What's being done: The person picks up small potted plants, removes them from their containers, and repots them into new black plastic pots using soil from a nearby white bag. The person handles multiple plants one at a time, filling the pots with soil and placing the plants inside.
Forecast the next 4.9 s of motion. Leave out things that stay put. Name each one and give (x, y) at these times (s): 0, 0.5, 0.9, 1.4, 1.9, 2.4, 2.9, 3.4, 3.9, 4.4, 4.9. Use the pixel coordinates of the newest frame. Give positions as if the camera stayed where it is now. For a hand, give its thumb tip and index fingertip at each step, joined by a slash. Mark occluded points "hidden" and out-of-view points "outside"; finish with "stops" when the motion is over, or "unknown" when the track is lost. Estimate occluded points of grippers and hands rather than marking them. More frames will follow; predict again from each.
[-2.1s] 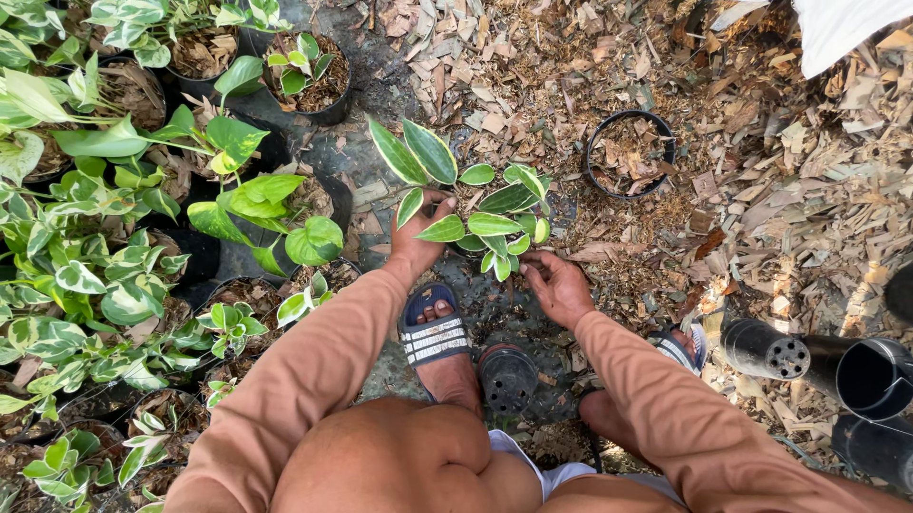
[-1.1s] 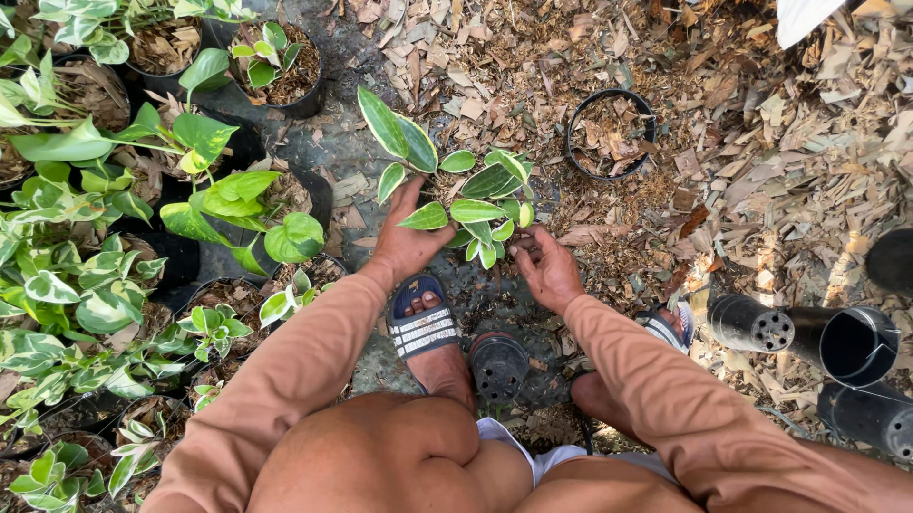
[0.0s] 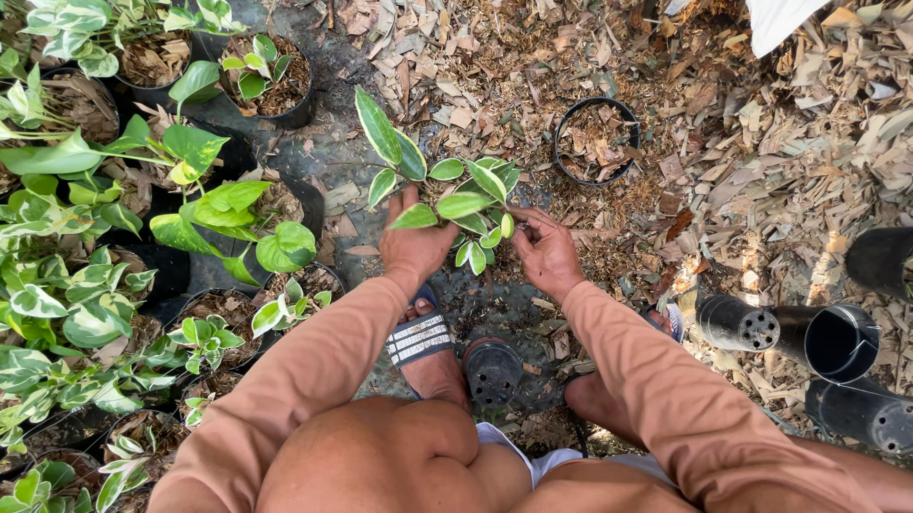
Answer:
variegated hoya plant in small black pot: (442, 195) (438, 191) (437, 193) (440, 188) (436, 188) (433, 186) (432, 189) (427, 185) stops
small cutting with several leaves: (475, 249) (475, 249) (475, 249) (475, 249) (475, 249) (475, 249) (475, 249) (475, 249) (471, 239) (467, 236) (468, 233)
right hand: (510, 229)/(500, 207) (504, 228)/(493, 208) (500, 219)/(492, 202) (498, 216)/(486, 194) (535, 239)/(530, 217) (494, 407)/(467, 375) (582, 344)/(578, 312) (494, 263)/(503, 235) (485, 249)/(482, 225) (480, 245)/(483, 228) (479, 241)/(475, 218)

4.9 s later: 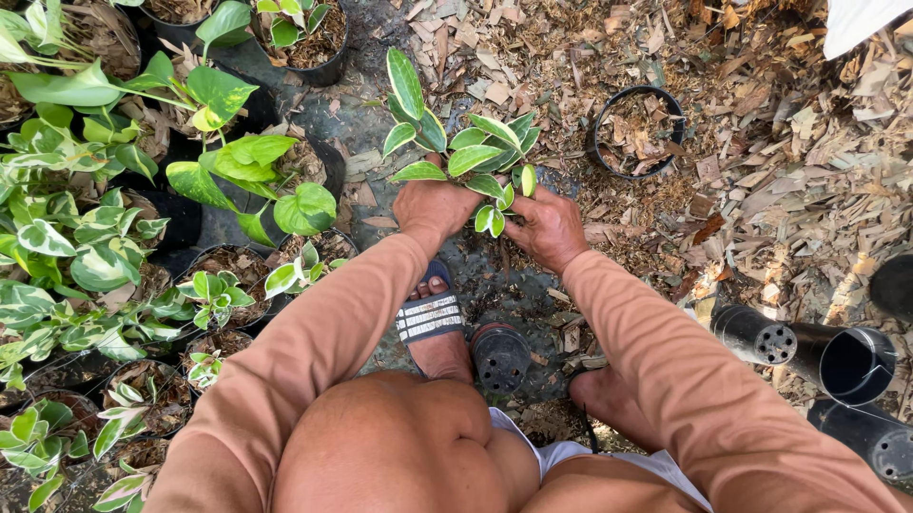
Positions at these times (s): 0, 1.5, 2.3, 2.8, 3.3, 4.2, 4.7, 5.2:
small cutting with several leaves: (494, 214) (585, 260) (574, 292) stops
two-leaf hoya cutting: hidden (527, 186) (527, 186) (527, 186) (527, 186) (527, 186) (510, 162) (506, 188)
left hand: (503, 182)/(441, 160) (501, 189)/(442, 158) (495, 203)/(440, 162) (489, 198)/(438, 167) (481, 184)/(441, 173) (481, 180)/(428, 164) (486, 189)/(438, 171) (488, 183)/(430, 153)
right hand: (501, 224)/(499, 200) (592, 268)/(596, 249) (562, 238)/(557, 225) (490, 227)/(503, 196) (503, 221)/(514, 193) (498, 208)/(514, 173) (501, 190)/(512, 177) (513, 187)/(516, 186)

